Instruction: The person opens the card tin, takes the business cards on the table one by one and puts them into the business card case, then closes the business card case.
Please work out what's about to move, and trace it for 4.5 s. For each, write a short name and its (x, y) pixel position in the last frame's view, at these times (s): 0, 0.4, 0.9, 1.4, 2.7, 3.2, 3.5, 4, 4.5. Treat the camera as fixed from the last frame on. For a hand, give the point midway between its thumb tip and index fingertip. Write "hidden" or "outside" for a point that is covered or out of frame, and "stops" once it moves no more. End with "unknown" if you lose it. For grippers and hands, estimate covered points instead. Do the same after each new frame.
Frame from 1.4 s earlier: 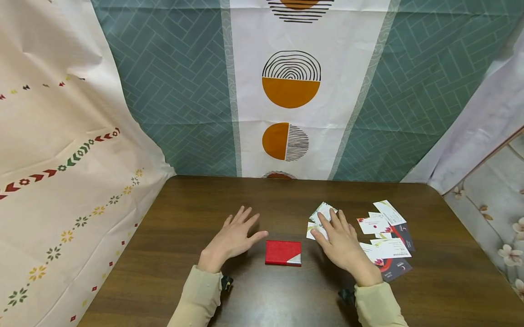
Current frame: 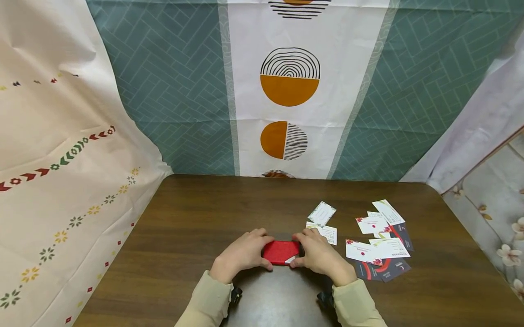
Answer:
left hand: (272, 256) (268, 256) (267, 257) (267, 258) (267, 235) (266, 229) (267, 229) (269, 236) (268, 242)

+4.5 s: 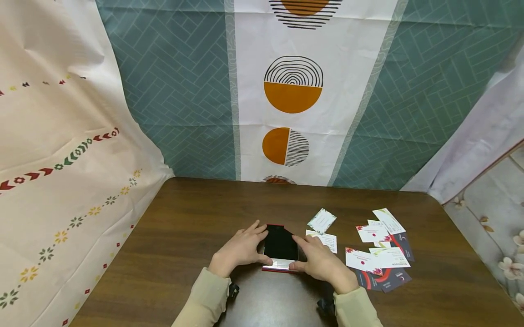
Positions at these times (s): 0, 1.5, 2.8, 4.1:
white card with green leafy border: (322, 221) (321, 220) (320, 218) (284, 235)
right hand: (289, 253) (327, 222) (324, 208) (280, 225)

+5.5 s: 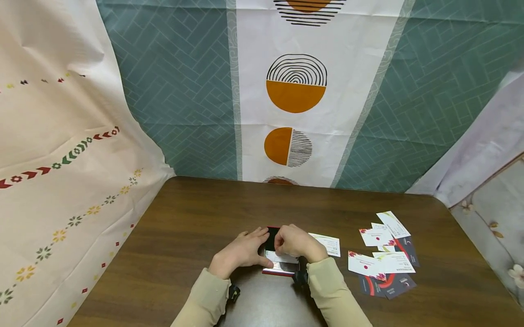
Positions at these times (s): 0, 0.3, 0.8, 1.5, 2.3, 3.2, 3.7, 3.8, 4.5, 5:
white card with yellow-green swoosh: (394, 224) (394, 224) (394, 224) (394, 224) (394, 224) (392, 224) (398, 220) (399, 219) (374, 213) (334, 220)
right hand: (276, 255) (276, 256) (273, 251) (316, 231) (393, 222) (400, 227) unknown

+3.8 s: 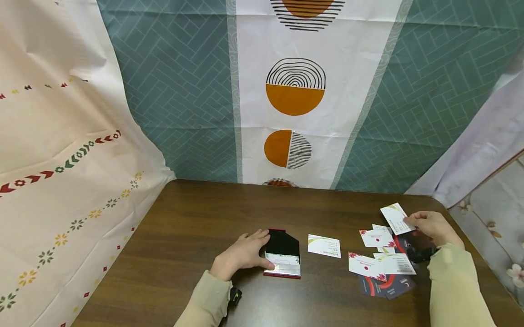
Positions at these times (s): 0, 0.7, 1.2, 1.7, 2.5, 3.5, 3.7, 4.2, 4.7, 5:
white card with yellow-green swoosh: (398, 219) (374, 214) (334, 220) (303, 230) (283, 246) (281, 258) stops
right hand: (404, 224) (380, 216) (341, 221) (308, 227) (287, 239) (283, 254) (283, 255) (283, 255) (296, 243) (310, 241)

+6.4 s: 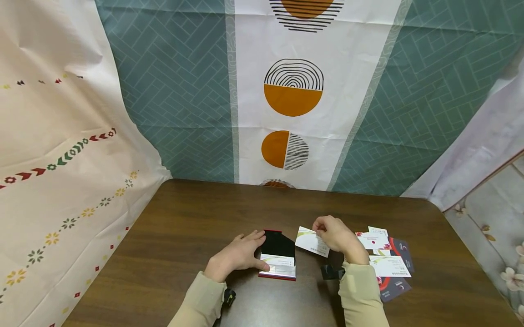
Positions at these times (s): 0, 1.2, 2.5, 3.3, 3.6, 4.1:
white card with yellow-green swoosh: (312, 242) (284, 238) (277, 256) (276, 260) stops
right hand: (315, 234) (287, 231) (276, 249) (273, 252) stops

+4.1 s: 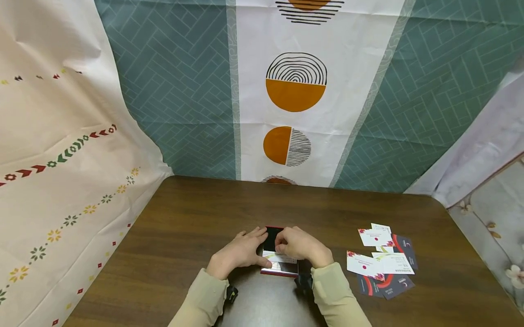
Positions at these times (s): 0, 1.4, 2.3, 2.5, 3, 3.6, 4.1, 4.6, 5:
white card with red flowers: (362, 264) (362, 264) (363, 264) (364, 266) (364, 267) (345, 255) (304, 240) (286, 237) (284, 241)
right hand: (274, 250) (352, 260) (371, 273) (372, 274) (372, 271) (352, 254) (311, 240) (292, 236) (290, 238)

